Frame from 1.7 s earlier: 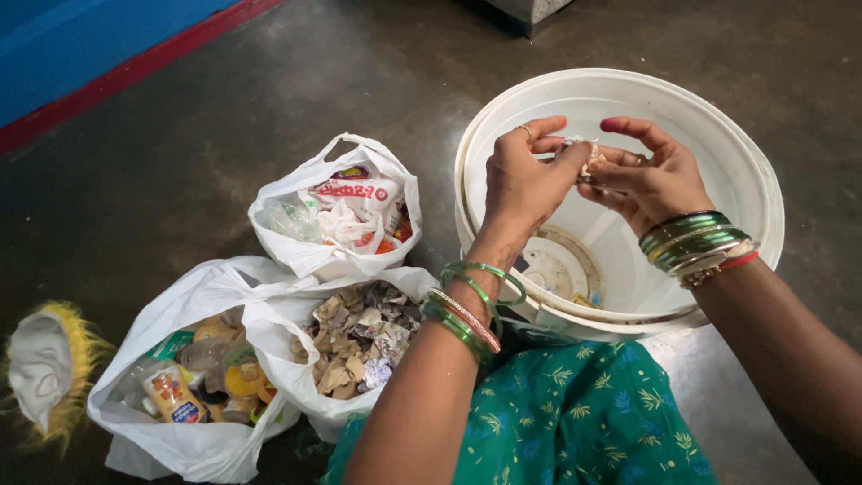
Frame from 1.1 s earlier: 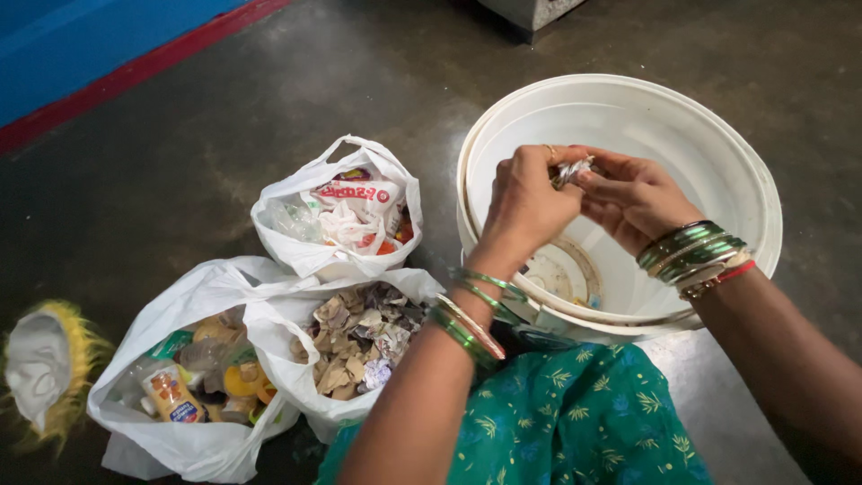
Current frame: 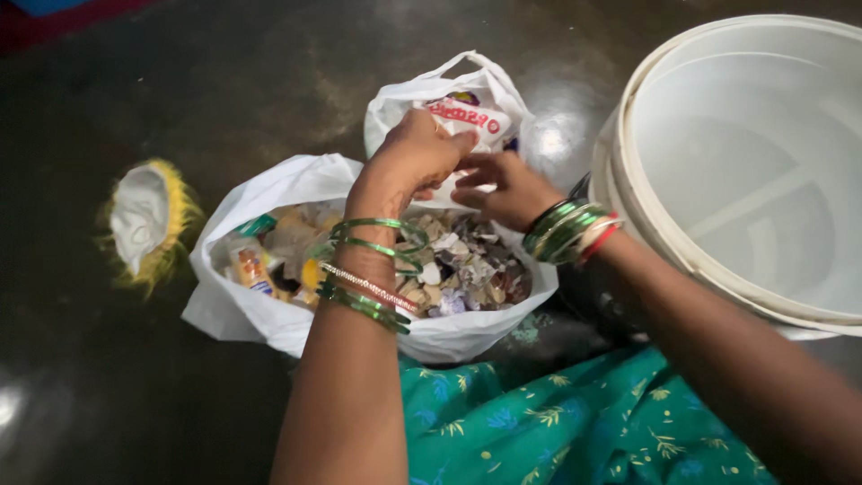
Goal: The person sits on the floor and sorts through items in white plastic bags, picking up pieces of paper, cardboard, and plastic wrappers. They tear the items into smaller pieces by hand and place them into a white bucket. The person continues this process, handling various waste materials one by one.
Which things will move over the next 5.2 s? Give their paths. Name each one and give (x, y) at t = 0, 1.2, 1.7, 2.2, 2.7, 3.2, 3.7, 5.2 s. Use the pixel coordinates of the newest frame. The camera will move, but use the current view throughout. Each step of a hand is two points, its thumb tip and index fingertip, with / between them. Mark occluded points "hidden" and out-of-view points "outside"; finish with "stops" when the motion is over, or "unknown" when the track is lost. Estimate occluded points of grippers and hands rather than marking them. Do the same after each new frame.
crumpled grey-white paper scraps: hidden hidden hidden (691, 154) (768, 96) (782, 130) (768, 128) hidden
left hand: (475, 137)/(446, 160) (744, 148)/(697, 130) (724, 165)/(684, 140) (716, 145)/(679, 119) (774, 97)/(748, 109) (780, 134)/(739, 137) (779, 134)/(759, 131) (475, 205)/(473, 216)
right hand: (454, 198)/(451, 166) (633, 250)/(625, 228) (603, 257)/(595, 245) (676, 176)/(661, 171) (780, 110)/(741, 99) (789, 138)/(784, 124) (800, 135)/(783, 118) (483, 231)/(484, 225)

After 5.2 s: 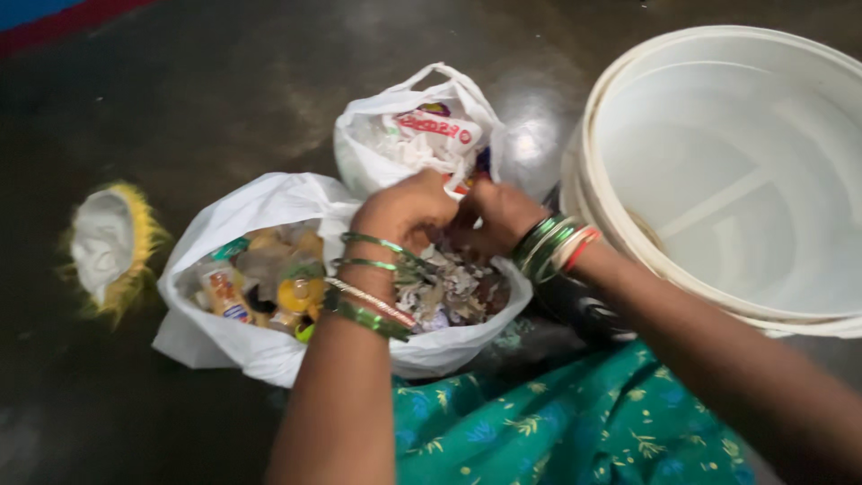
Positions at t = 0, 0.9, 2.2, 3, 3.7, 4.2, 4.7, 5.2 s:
folded white printed paper: hidden hidden (679, 132) (640, 109) (491, 163) (410, 243) hidden hidden
white plastic bag of paper scraps: (442, 292) (442, 292) (442, 292) (442, 292) (442, 292) (432, 283) (452, 278) (471, 261)
left hand: (444, 214)/(443, 225) (703, 154)/(656, 135) (684, 128)/(650, 99) (642, 95)/(625, 86) (475, 161)/(479, 140) (372, 205)/(364, 195) (384, 232)/(365, 223) (404, 239)/(404, 228)
right hand: (454, 239)/(455, 233) (631, 211)/(614, 203) (687, 135)/(679, 139) (688, 103)/(651, 52) (505, 151)/(509, 147) (419, 240)/(407, 232) (431, 317)/(411, 278) (444, 283)/(403, 250)

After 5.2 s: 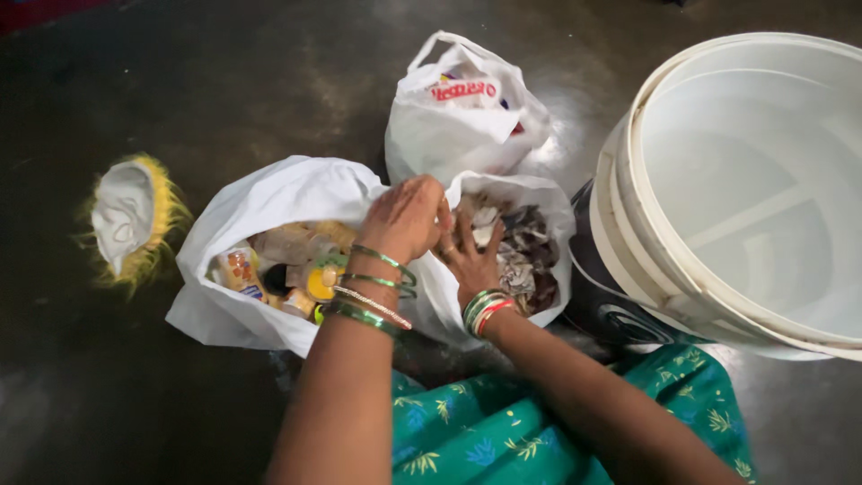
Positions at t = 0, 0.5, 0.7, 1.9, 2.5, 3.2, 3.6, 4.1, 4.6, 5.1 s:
small black cardboard piece: hidden hidden hidden hidden hidden (587, 137) (484, 245) stops
white plastic bag of paper scraps: (496, 256) (480, 264) (489, 242) (489, 242) (489, 242) (489, 242) (502, 250) (499, 257) (489, 230) (489, 230)
left hand: (435, 227)/(436, 216) (491, 155)/(496, 148) (597, 96)/(603, 89) (742, 141)/(697, 161) (743, 132)/(701, 127) (598, 107)/(591, 92) (492, 164)/(477, 152) (521, 119)/(509, 118) (741, 146)/(719, 128) (757, 190)/(716, 180)
right hand: (467, 276)/(427, 239) (481, 226)/(477, 201) (572, 168)/(563, 156) (604, 251)/(597, 252) (667, 207)/(656, 205) (622, 130)/(619, 115) (517, 185)/(510, 170) (518, 184)/(504, 167) (707, 175)/(686, 177) (696, 251)/(680, 242)

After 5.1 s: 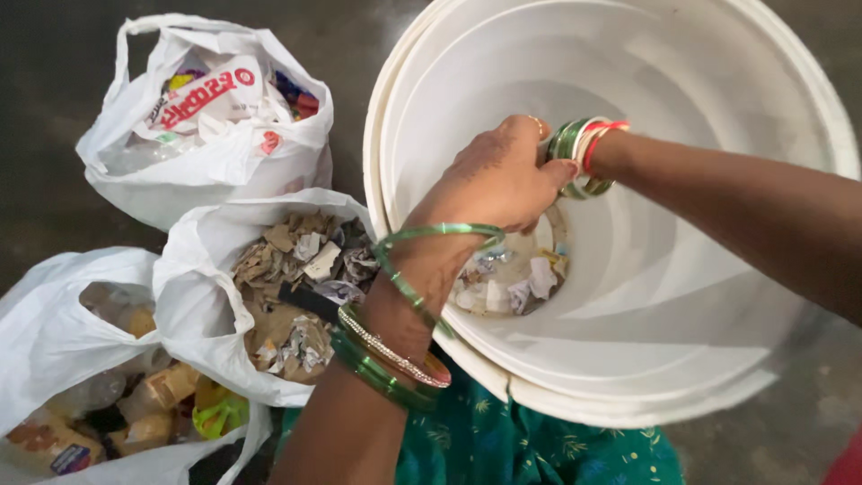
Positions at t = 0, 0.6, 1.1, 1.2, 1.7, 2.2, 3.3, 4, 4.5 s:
crumpled white paper: (541, 276) (527, 290) (540, 303) (533, 292) (538, 95) (593, 34) (474, 137) (345, 250) (286, 302)
left hand: (577, 165)/(537, 148) (557, 169)/(526, 171) (552, 165)/(527, 167) (551, 161)/(526, 164) (543, 68)/(511, 57) (591, 34)/(562, 29) (451, 149)/(456, 129) (420, 99)/(418, 65) (590, 162)/(555, 139)
right hand: (567, 199)/(551, 190) (551, 281)/(521, 286) (551, 288)/(527, 297) (550, 263)/(526, 267) (558, 93)/(536, 50) (639, 28)/outside (494, 160)/(467, 134) (432, 102)/(428, 100) (556, 200)/(531, 185)

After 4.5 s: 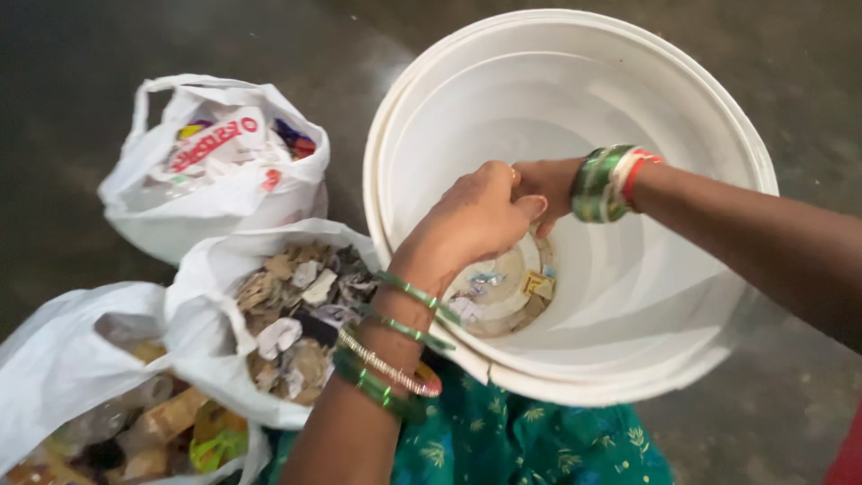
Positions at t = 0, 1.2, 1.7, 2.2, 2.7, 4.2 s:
crumpled lilac-white paper: (465, 311) hidden (541, 166) (442, 186) (224, 278) (299, 321)
left hand: (539, 204)/(513, 185) (507, 157)/(473, 130) (531, 152)/(528, 118) (447, 154)/(438, 132) (246, 257)/(260, 236) (532, 169)/(503, 136)
right hand: (524, 237)/(502, 224) (497, 179)/(473, 173) (567, 139)/(518, 146) (481, 167)/(431, 136) (255, 278)/(242, 253) (507, 171)/(481, 157)

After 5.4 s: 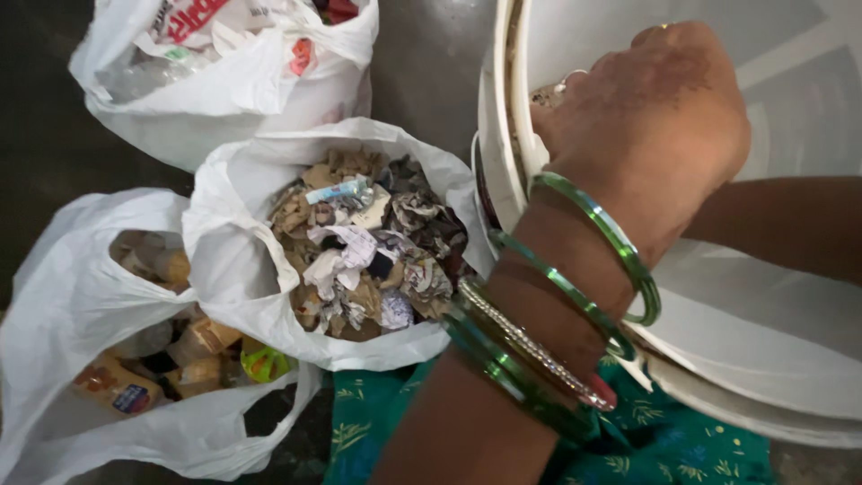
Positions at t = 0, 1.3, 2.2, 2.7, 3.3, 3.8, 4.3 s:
yellow matchbox: hidden outside (293, 227) stops
left hand: (690, 98)/(678, 84) (695, 18)/outside (272, 23)/outside outside outside outside outside
right hand: (586, 195)/(574, 187) outside (296, 41)/outside (629, 25)/(581, 12) (536, 167)/(521, 170) (524, 220)/(515, 224) (558, 168)/(554, 174)

